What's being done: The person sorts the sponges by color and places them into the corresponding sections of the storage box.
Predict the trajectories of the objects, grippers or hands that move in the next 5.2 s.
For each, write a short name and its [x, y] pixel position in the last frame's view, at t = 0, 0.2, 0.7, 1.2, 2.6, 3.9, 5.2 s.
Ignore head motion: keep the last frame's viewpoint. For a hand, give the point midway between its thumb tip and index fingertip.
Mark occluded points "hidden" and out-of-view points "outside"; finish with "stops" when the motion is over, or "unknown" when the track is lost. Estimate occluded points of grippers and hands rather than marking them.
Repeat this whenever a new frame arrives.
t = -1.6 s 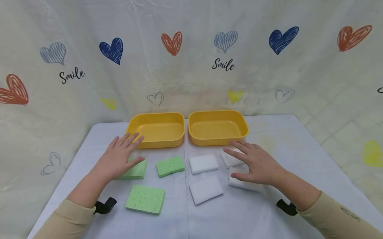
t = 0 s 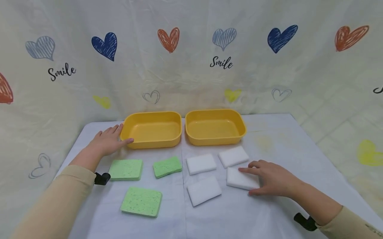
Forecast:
white sponge: [242, 179] [242, 179] [242, 174] [234, 161] [162, 128] [139, 132] [142, 132]
right hand: [249, 183] [249, 182] [251, 178] [244, 167] [170, 131] [149, 132] [182, 147]

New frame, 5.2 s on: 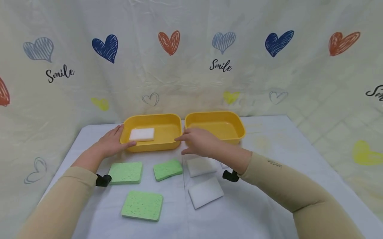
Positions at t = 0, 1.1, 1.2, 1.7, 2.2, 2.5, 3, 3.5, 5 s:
white sponge: [206, 193] [206, 193] [205, 194] [205, 185] [197, 160] [187, 142] [171, 130] [167, 131] [166, 133]
right hand: [183, 149] [217, 193] [217, 195] [216, 188] [208, 164] [198, 146] [180, 133] [176, 133] [190, 136]

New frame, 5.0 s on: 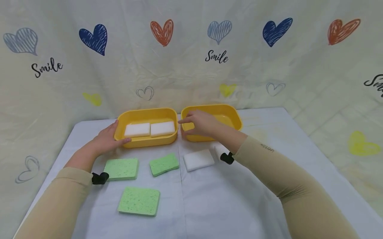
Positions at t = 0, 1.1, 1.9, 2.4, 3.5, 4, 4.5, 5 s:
white sponge: [199, 159] [197, 160] [197, 158] [195, 152] [172, 126] [156, 124] [140, 124] [135, 126]
right hand: [186, 130] [207, 161] [205, 159] [204, 154] [180, 130] [164, 126] [148, 126] [143, 127]

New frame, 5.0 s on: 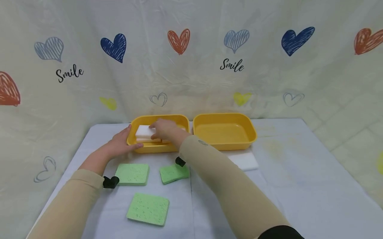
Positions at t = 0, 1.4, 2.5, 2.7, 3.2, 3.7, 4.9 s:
white sponge: [245, 161] [245, 161] [245, 161] [245, 161] [245, 165] [244, 162] [220, 145]
right hand: [155, 133] [176, 134] [245, 165] [250, 165] [253, 164] [253, 164] [230, 145]

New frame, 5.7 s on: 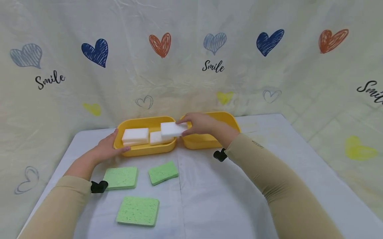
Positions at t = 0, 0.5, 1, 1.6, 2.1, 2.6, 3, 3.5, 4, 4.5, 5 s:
white sponge: [174, 129] [161, 128] [162, 130] [165, 132] stops
right hand: [184, 131] [170, 130] [170, 133] [169, 129] [176, 128] [205, 128] [234, 129] stops

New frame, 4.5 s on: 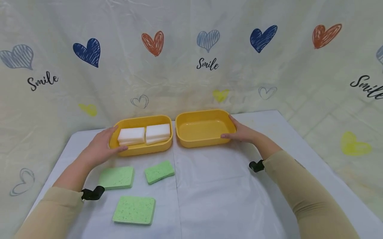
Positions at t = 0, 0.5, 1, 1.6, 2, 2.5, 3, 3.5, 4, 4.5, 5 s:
small green sponge: [160, 172] [160, 172] [160, 172] [162, 170] [163, 161] [173, 138] [188, 125] [195, 127] [194, 132] stops
left hand: [127, 137] [151, 158] [165, 175] [166, 175] [167, 164] [177, 141] [192, 129] [197, 130] [195, 131] [195, 128] [175, 139]

